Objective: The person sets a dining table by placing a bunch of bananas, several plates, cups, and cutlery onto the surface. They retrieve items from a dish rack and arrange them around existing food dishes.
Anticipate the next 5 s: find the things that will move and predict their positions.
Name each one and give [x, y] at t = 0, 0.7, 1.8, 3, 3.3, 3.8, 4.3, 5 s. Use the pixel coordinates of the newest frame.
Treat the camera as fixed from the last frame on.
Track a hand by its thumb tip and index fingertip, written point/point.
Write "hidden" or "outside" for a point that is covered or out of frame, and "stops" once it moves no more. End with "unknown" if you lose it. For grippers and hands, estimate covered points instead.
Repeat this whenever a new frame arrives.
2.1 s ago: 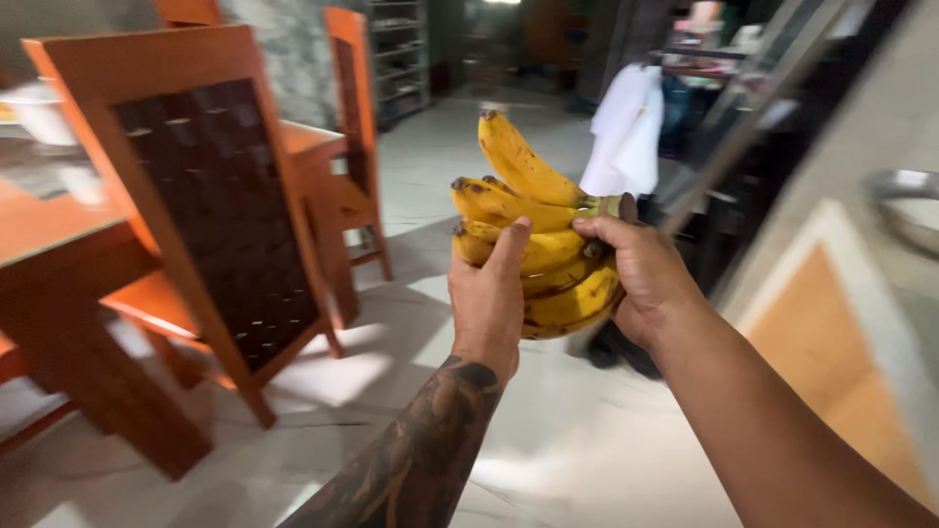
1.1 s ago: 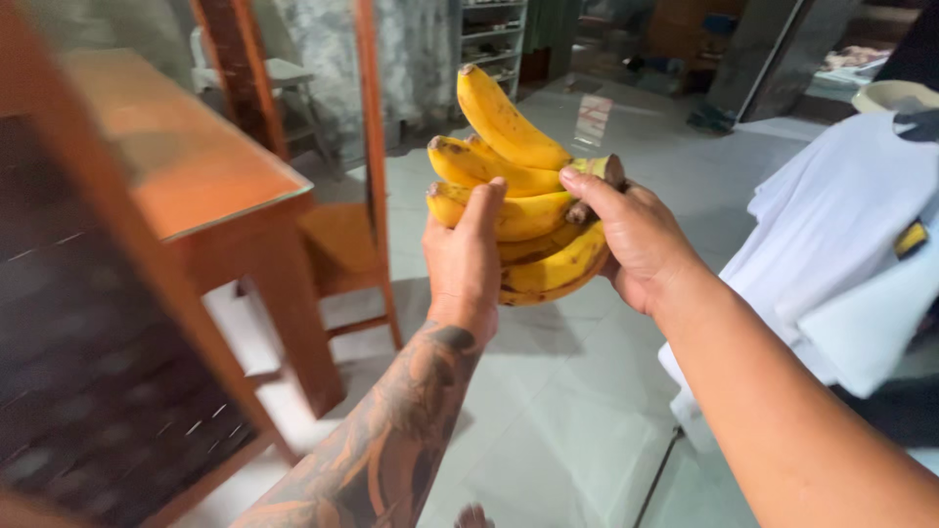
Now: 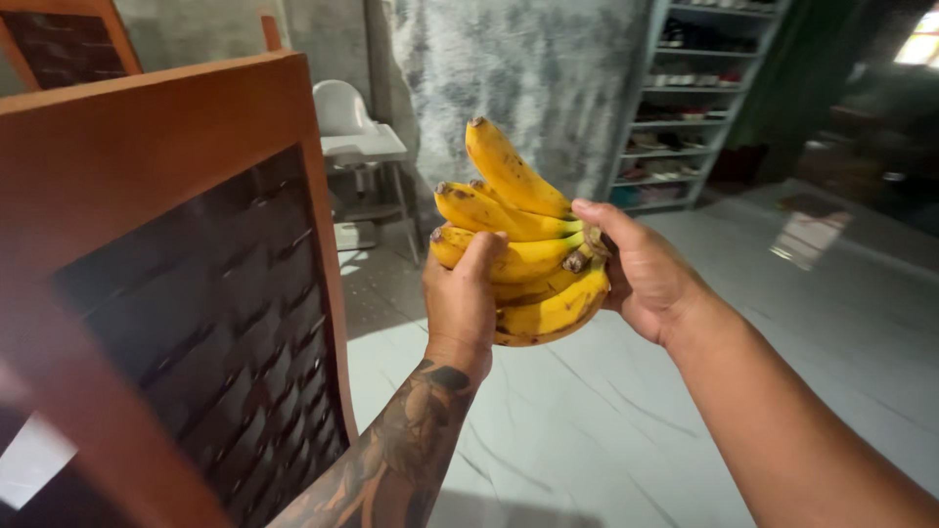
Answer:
bunch of yellow bananas: [522, 242] [407, 117] [97, 73] outside outside outside outside outside
left hand: [493, 236]/[490, 226] [393, 112]/[384, 109] [81, 65]/[71, 73] outside outside outside outside outside
right hand: [586, 205]/[553, 226] [423, 86]/[417, 116] [115, 70]/[101, 87] outside outside outside outside outside

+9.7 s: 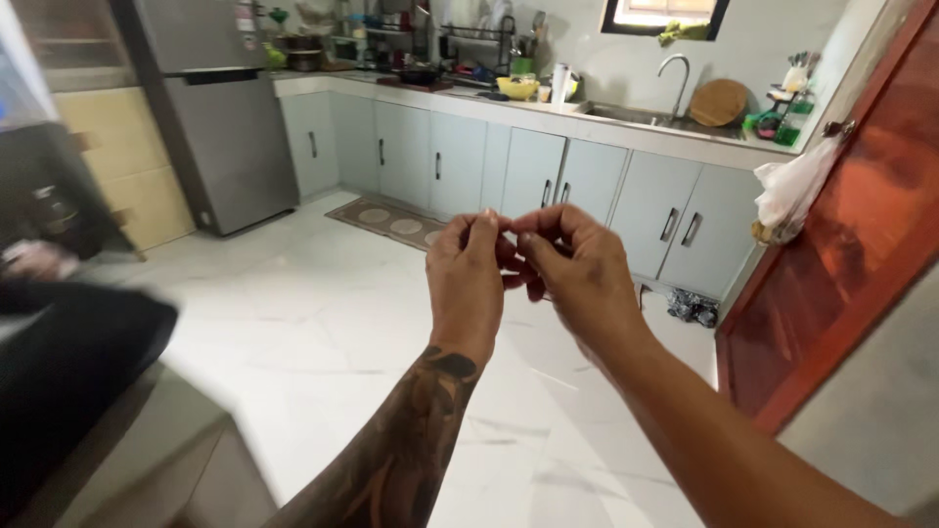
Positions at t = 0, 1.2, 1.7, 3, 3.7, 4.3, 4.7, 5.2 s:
left hand: [488, 213]/[508, 232] [413, 59]/[422, 63] [412, 49]/[417, 51] [444, 12]/[448, 14] outside outside outside outside/[467, 5]
right hand: [523, 231]/[515, 234] [423, 60]/[423, 63] [423, 55]/[419, 55] [443, 19]/[443, 20] outside outside outside outside

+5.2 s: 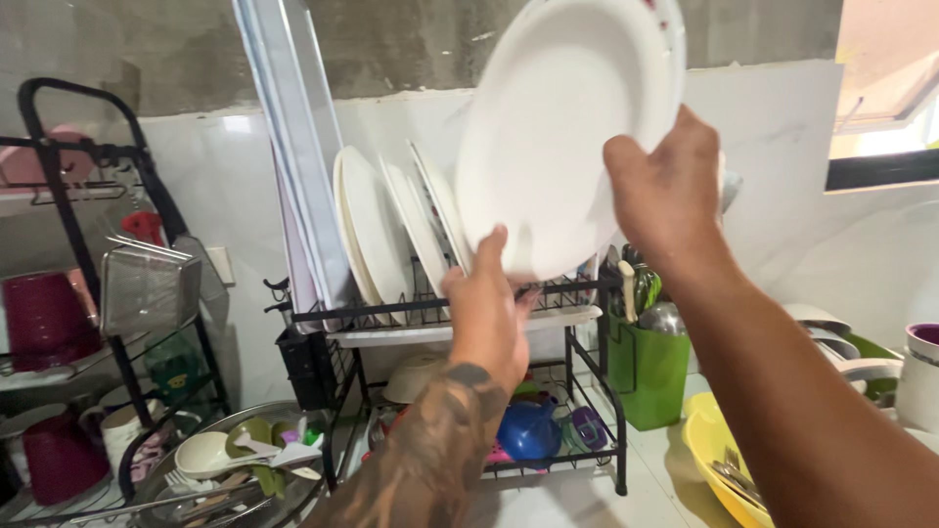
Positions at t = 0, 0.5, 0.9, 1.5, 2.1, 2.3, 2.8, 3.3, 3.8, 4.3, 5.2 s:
large white plates held together: [565, 135] [343, 124] [195, 175] [263, 222] [332, 242] [348, 255] [431, 421] outside outside outside outside
white plate with floral rim: [440, 205] [440, 205] [436, 200] [464, 122] [586, 67] [570, 33] [450, 260] [456, 379] [466, 430] [432, 464] outside
plain white plate: [414, 223] [414, 223] [414, 223] [414, 223] [414, 223] [414, 223] [414, 223] [414, 223] [409, 213] [416, 196] [538, 431]
left hand: [500, 235]/[472, 261] [301, 209]/[298, 202] [164, 267]/[168, 261] [228, 295]/[231, 288] [290, 303]/[293, 298] [302, 310]/[306, 305] [363, 338]/[386, 357] [370, 450]/[369, 440] [360, 520]/[358, 505] outside outside
right hand: [623, 147]/[623, 113] [536, 97]/[495, 115] [430, 239]/[468, 193] [491, 121]/[511, 95] [656, 97]/[707, 9] [637, 46]/[671, 5] [549, 233]/[548, 200] [518, 226]/[538, 213] [396, 272]/[438, 235] [431, 171]/[458, 159] [635, 415]/[657, 389]

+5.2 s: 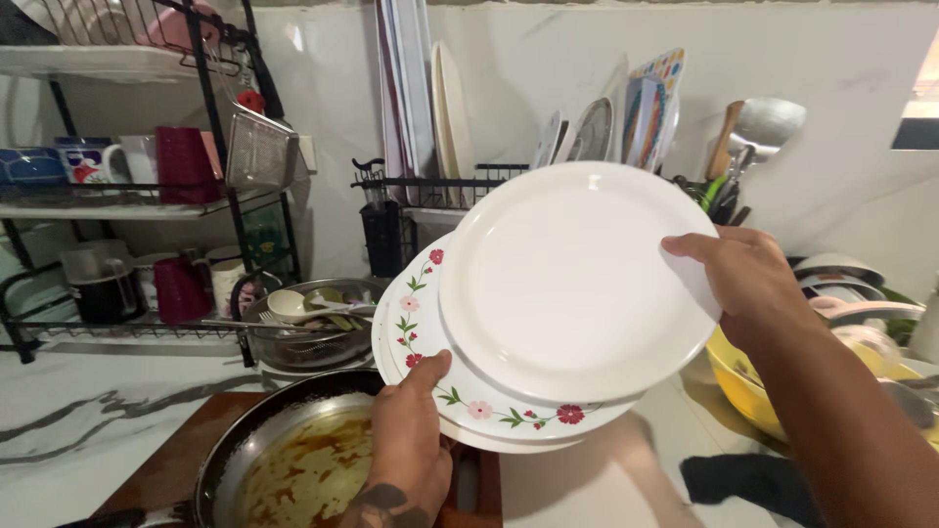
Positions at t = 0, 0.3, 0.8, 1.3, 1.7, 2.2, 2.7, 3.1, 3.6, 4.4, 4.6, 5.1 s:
large white plates held together: [491, 437] [513, 469] outside outside hidden hidden hidden hidden hidden hidden hidden hidden
white plate with floral rim: [433, 345] [443, 396] hidden hidden hidden hidden hidden hidden hidden hidden hidden hidden
plain white plate: [581, 282] [575, 337] [693, 518] hidden hidden hidden hidden hidden hidden hidden hidden hidden
left hand: [441, 354]/[446, 353] [443, 371]/[464, 370] [470, 392]/[540, 418] outside unknown
right hand: [669, 246]/[689, 243] [675, 285]/[697, 260] [785, 426]/[786, 390] outside unknown

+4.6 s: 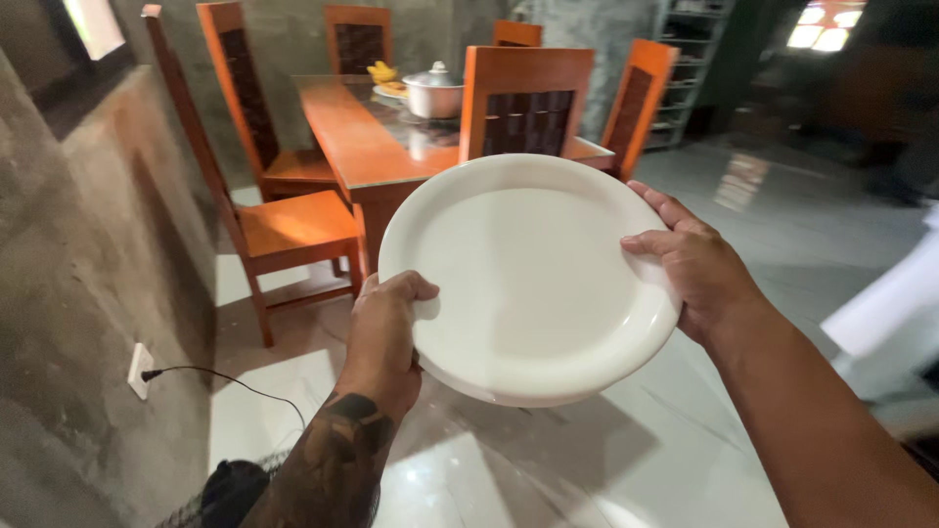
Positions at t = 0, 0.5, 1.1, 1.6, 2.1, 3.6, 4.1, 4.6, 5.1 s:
large white plates held together: [528, 400] [462, 209] [397, 146] [357, 125] [342, 130] [338, 104] [338, 104] hidden hidden
plain white plate: [530, 276] [452, 165] [386, 116] [369, 113] [367, 125] [390, 127] [414, 118] [471, 139] [483, 142]
left hand: [429, 285]/[419, 267] [397, 165]/[388, 165] [348, 111]/[338, 117] [333, 104]/[334, 109] [335, 116]/[337, 122] [363, 117]/[368, 113] [388, 110]/[393, 101] [454, 140]/[458, 145] [465, 143]/[465, 147]
right hand: [628, 240]/[628, 187] [500, 139]/[496, 119] [417, 101]/[413, 88] [401, 107]/[407, 96] [394, 124]/[407, 116] [412, 127]/[425, 131] [433, 127]/[443, 132] [472, 139]/[480, 148] [485, 148]/[493, 156]

